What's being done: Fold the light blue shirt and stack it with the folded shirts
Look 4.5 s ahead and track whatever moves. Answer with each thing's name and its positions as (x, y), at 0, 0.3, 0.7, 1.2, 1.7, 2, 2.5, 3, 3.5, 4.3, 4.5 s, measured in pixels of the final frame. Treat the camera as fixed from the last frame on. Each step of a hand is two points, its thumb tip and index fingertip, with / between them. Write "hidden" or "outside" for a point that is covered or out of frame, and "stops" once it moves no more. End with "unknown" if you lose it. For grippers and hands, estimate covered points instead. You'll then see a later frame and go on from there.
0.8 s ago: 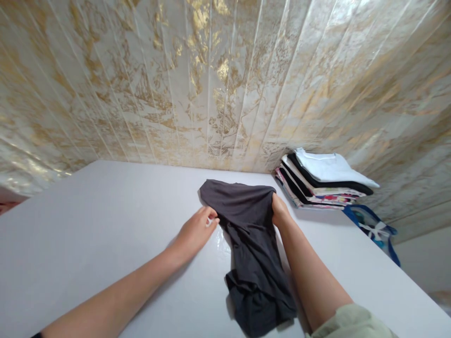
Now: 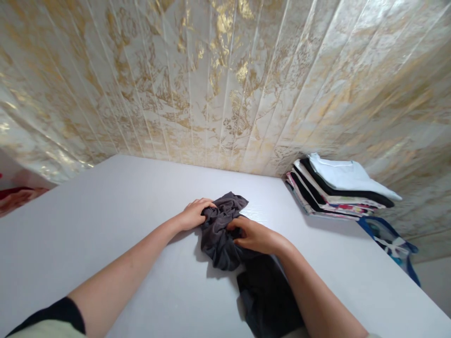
dark gray T-shirt: (240, 255) (235, 264) (231, 226) (216, 219) (211, 215) (210, 218) (221, 221) (221, 218) (222, 223) (220, 219) (220, 219)
left hand: (201, 217)/(217, 210) (207, 215)/(211, 214) (189, 176)/(190, 169) (196, 200)/(193, 194) (192, 195)/(192, 192) (202, 197)/(199, 190) (216, 213)/(217, 209) (199, 203)/(198, 206) (181, 207)/(178, 206) unknown
right hand: (237, 244)/(225, 234) (232, 261)/(223, 258) (276, 191)/(272, 186) (247, 222)/(241, 218) (232, 215)/(232, 211) (230, 234)/(229, 235) (225, 212)/(224, 202) (237, 219)/(236, 216) (275, 220)/(279, 223) (263, 229)/(257, 219) (262, 229)/(257, 219)

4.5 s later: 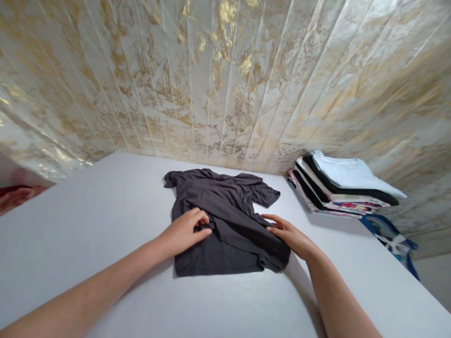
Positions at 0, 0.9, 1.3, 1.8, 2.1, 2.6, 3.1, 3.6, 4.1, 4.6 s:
dark gray T-shirt: (223, 219) (222, 219) (220, 234) (221, 235) (218, 238) (215, 257) stops
left hand: (205, 224)/(205, 223) (195, 216)/(194, 219) (201, 253)/(195, 259) (195, 218)/(197, 205) (197, 219)/(192, 214) (201, 198)/(204, 193) (198, 204)/(205, 203) (209, 204)/(208, 205) (203, 195)/(201, 193) (196, 195)/(194, 195)
right hand: (266, 229)/(260, 218) (270, 229)/(264, 221) (273, 241)/(268, 241) (270, 224)/(266, 223) (244, 233)/(241, 229) (245, 214)/(239, 212) (239, 203)/(235, 201) (243, 201)/(237, 200) (254, 199)/(251, 196) (253, 201)/(250, 199)

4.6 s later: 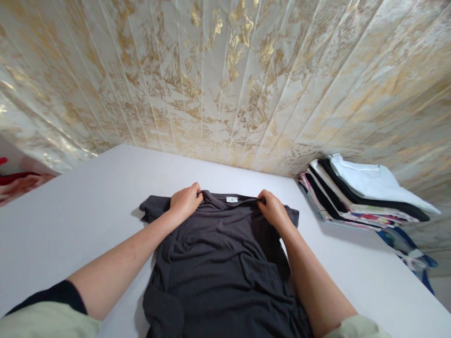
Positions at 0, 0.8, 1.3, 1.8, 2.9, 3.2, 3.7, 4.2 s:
dark gray T-shirt: (221, 260) (223, 251) (223, 252) (223, 254) (224, 257) (227, 260) stops
left hand: (202, 193)/(200, 193) (194, 187)/(195, 180) (163, 191)/(158, 188) (147, 189)/(146, 186) (160, 195)/(161, 180) (158, 190)/(161, 181) (156, 198)/(147, 205) (157, 180)/(152, 181)
right hand: (261, 203)/(258, 201) (253, 201)/(254, 192) stops

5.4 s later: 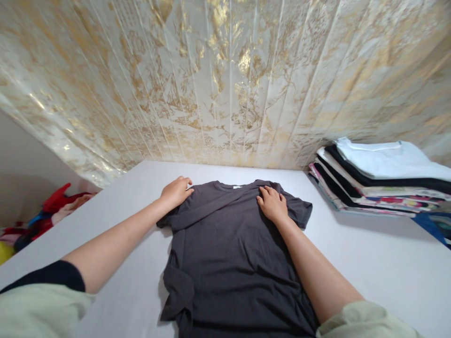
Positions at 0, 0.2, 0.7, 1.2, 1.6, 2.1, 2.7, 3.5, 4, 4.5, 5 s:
dark gray T-shirt: (231, 253) (231, 251) (228, 243) (228, 241) (228, 241) (224, 236) (225, 234) stops
left hand: (189, 190)/(189, 187) (196, 189)/(195, 187) (201, 169)/(202, 169) (218, 184)/(215, 177) (254, 206)/(252, 194) stops
right hand: (260, 196)/(261, 188) (260, 196)/(261, 188) (259, 193)/(260, 185) (262, 193)/(262, 186) (269, 190)/(268, 184) (292, 202)/(298, 208) (293, 188)/(291, 183) (261, 187)/(264, 180) (255, 174)/(252, 177) (259, 175)/(257, 173) (259, 173)/(256, 176)

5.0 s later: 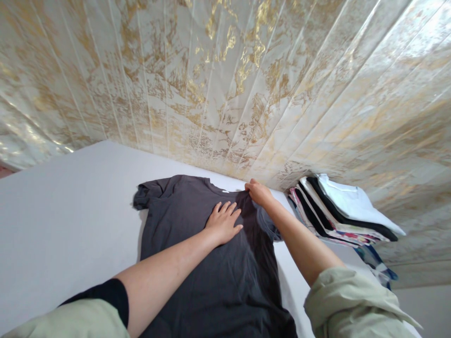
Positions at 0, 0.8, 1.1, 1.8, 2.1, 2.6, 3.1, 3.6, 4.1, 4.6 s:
dark gray T-shirt: (210, 255) (211, 255) (212, 255) (219, 252) (222, 261) (222, 261) (215, 262) (213, 268) (211, 267) (197, 285)
left hand: (242, 225)/(241, 211) (243, 225)/(241, 213) (245, 229)/(242, 218) (235, 225)/(235, 217) (228, 238)/(232, 222) outside/(173, 306) (151, 300)/(150, 314) (182, 217)/(180, 212) (191, 213)/(191, 202) (214, 236)/(216, 235)
right hand: (252, 191)/(246, 192) (226, 196)/(226, 193) (228, 193)/(228, 192) (247, 211)/(245, 204) (251, 217)/(251, 206) (256, 218)/(255, 207) (283, 312)/(276, 306) (274, 231)/(278, 221) (271, 226)/(269, 226) (234, 268)/(221, 263)

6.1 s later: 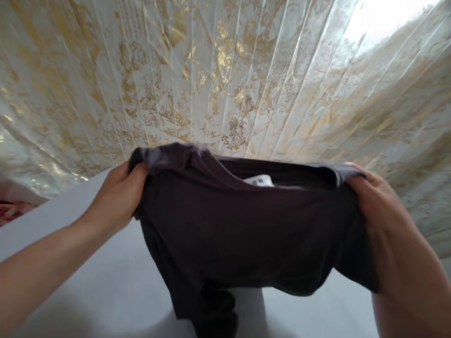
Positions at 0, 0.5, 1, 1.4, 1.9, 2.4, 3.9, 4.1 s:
dark gray T-shirt: (243, 225) (196, 229) (197, 235) (204, 258) (201, 255) (200, 247) stops
left hand: (158, 162)/(165, 167) (178, 201)/(180, 197) (175, 221)/(179, 211) (186, 224)/(189, 224) (178, 191)/(177, 187) (206, 196)/(203, 188) (190, 188)/(190, 184) (172, 185)/(172, 182)

